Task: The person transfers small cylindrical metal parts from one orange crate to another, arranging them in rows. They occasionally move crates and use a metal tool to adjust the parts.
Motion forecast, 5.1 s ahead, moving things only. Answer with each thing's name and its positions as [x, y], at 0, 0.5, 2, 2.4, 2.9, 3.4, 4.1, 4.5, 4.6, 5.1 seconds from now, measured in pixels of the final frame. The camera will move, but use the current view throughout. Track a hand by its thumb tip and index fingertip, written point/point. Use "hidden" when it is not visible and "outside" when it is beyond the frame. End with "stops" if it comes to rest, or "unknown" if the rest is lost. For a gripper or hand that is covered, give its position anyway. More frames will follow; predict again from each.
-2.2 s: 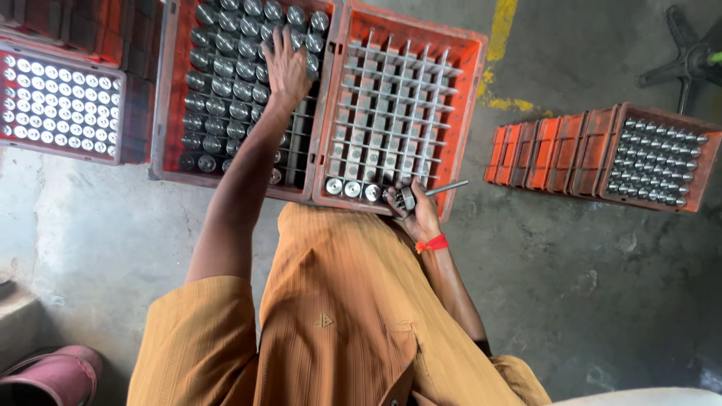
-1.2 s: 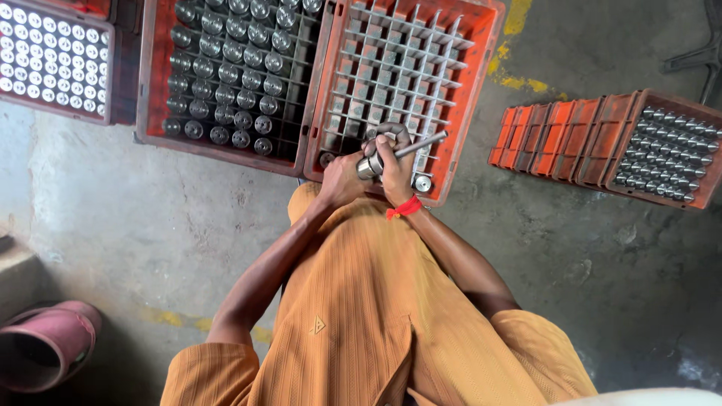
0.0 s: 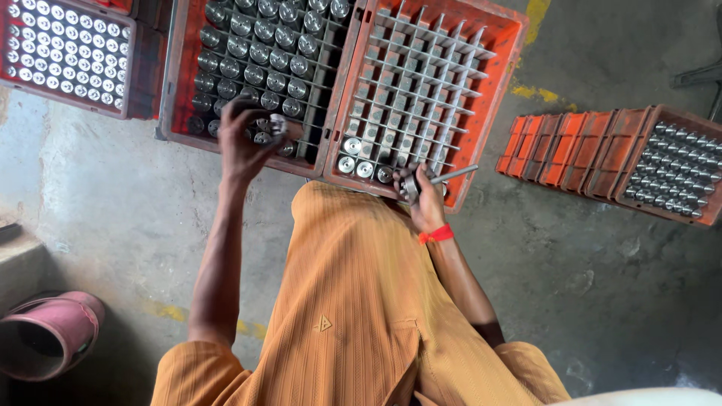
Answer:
metal gauge tool with rod: [420, 185] [421, 161] [423, 188] [418, 162] [426, 171] [443, 186] [421, 179] [423, 177] [425, 176] [468, 177]
shiny metal cylinder: [274, 124] [384, 175] [370, 152] stops
shiny metal cylinder: [287, 148] [287, 148] [273, 140] [367, 160] [394, 186] [389, 157] stops
shiny metal cylinder: [292, 107] [292, 107] [292, 107] [292, 107] [292, 107] [292, 107] [339, 132] [400, 185] [406, 188] [408, 163]
left hand: [287, 135]/[271, 113] [389, 183]/[382, 167] [270, 147]/[260, 126] [374, 166]/[366, 146] [395, 201]/[389, 181] [322, 138]/[329, 131] [351, 143]/[348, 129] [402, 198]/[396, 184] [410, 203]/[402, 188] [380, 169]/[395, 160]
right hand: [423, 164]/[412, 167] [415, 145]/[417, 139] [425, 167]/[415, 171] [412, 146]/[414, 140] [422, 156]/[423, 151] [442, 170]/[444, 164] [417, 162]/[419, 157] [414, 157]/[416, 153] [416, 161]/[417, 155] [465, 162]/[467, 156]

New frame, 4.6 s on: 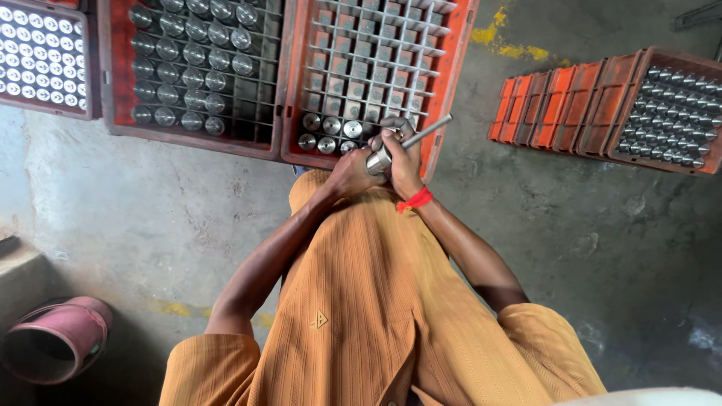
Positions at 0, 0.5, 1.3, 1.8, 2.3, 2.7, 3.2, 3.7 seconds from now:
metal gauge tool with rod: [397, 147] [446, 144] [405, 149] [405, 143] [456, 140] [435, 150] [405, 149] [388, 130]
shiny metal cylinder: [378, 161] [375, 134] stops
shiny metal cylinder: [243, 64] [243, 64] [254, 73] [379, 159] [383, 150] [387, 144] stops
shiny metal cylinder: [240, 39] [240, 39] [240, 39] [240, 39] [240, 39] [240, 39] [240, 37] [347, 142]
left hand: [386, 177]/[378, 162] [352, 143]/[366, 132] [272, 84]/[275, 75] [390, 175]/[383, 161] [384, 167]/[384, 133] [314, 111]/[314, 106] [260, 46]/[243, 26] [356, 151]/[348, 129]
right hand: [386, 130]/[386, 124] [442, 128]/[443, 121] [398, 133]/[399, 125] [395, 123]/[395, 120] [449, 125]/[452, 116] [432, 132]/[434, 126] [400, 131]/[401, 124] [380, 111]/[382, 105]

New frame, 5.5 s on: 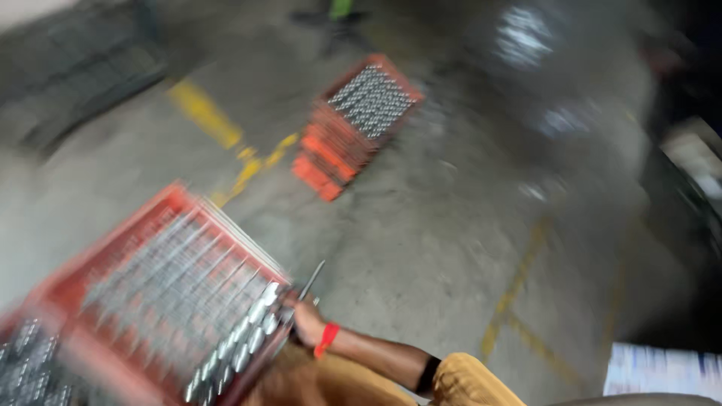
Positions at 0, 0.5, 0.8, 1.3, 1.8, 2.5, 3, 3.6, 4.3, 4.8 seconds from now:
metal gauge tool with rod: [300, 299] [309, 300] [292, 298] [258, 293] [246, 307] [281, 279] [289, 293] [236, 308] [276, 250] [300, 272]
shiny metal cylinder: hidden hidden hidden [204, 360] [248, 332] [163, 371] stops
shiny metal cylinder: [12, 390] [12, 390] [12, 390] [12, 390] [12, 390] [12, 390] outside [239, 341] [187, 352] [186, 346]
right hand: [277, 293]/[277, 289] [290, 293]/[289, 287] [269, 295]/[267, 289] [236, 290]/[231, 288] [224, 310]/[219, 308] [264, 275]/[261, 271] [271, 287]/[268, 283] [213, 309]/[209, 305] [260, 247]/[257, 241] [282, 265]/[278, 260]

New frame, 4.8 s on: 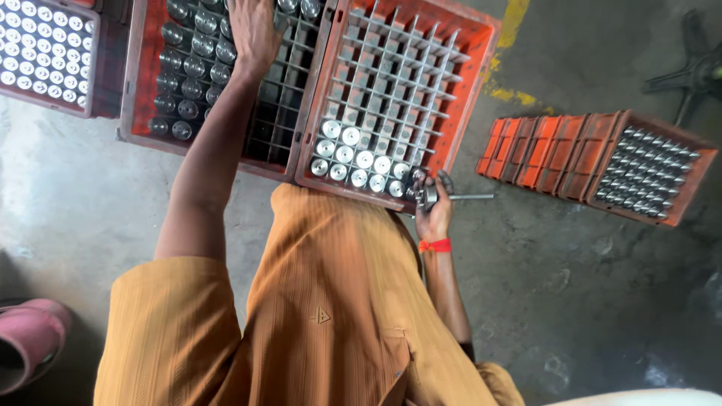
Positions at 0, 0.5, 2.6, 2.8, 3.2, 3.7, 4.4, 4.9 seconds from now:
metal gauge tool with rod: [438, 196] [432, 216] [426, 216] [424, 221] [405, 165] [427, 178] [453, 179] [435, 207]
shiny metal cylinder: hidden [264, 4] [373, 145] stops
shiny metal cylinder: [310, 7] [310, 7] [309, 7] [291, 14] [357, 177] [393, 190] [386, 153] [391, 148]
right hand: [438, 178]/[441, 171] [430, 197]/[434, 191] [420, 200]/[421, 193] [418, 200]/[419, 194] [396, 145]/[400, 137] [423, 157]/[425, 153] [453, 163]/[456, 158] [434, 191]/[436, 185]

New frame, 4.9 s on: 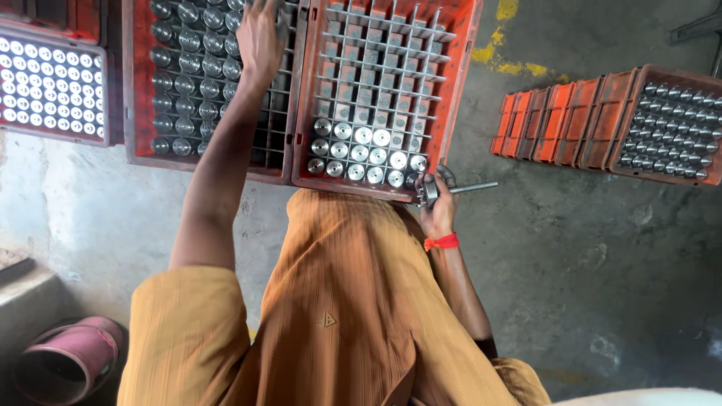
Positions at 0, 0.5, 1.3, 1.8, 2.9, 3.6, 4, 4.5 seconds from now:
metal gauge tool with rod: [440, 191] [430, 204] [390, 161] [460, 153] [436, 211] [397, 159] [444, 167] [453, 184]
shiny metal cylinder: hidden hidden [368, 175] [389, 152] [403, 142] stops
shiny metal cylinder: hidden hidden hidden hidden hidden [373, 175] [393, 177] [424, 146]
right hand: [437, 174]/[438, 168] [428, 189]/[431, 182] [381, 140]/[383, 133] [453, 137]/[456, 131] [432, 194]/[435, 188] [389, 139]/[391, 132] [439, 148]/[439, 143] [450, 168]/[452, 163]

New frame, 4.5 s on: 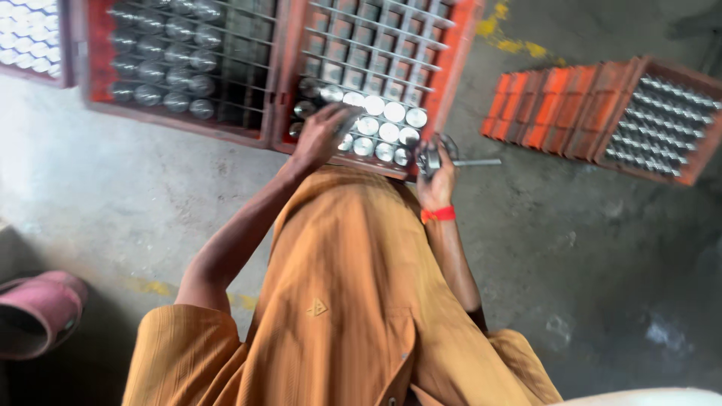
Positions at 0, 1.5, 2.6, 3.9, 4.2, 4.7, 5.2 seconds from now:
metal gauge tool with rod: [441, 161] [384, 148] [409, 148] [410, 134] [435, 138] [415, 151] [391, 148]
shiny metal cylinder: hidden [361, 160] [313, 63] stops
shiny metal cylinder: hidden [197, 105] [197, 105] [359, 147] [332, 75] [339, 69] [339, 69]
left hand: [344, 124]/[354, 111] [367, 178]/[360, 160] [210, 107]/[193, 87] [364, 158]/[358, 136] [328, 91]/[338, 65] [219, 70]/[199, 44] [233, 65]/[225, 48]
right hand: [440, 144]/[442, 138] [374, 128]/[374, 123] [406, 133]/[407, 128] [407, 117]/[408, 111] [432, 121]/[436, 115] [411, 134]/[413, 129] [385, 130]/[386, 124]

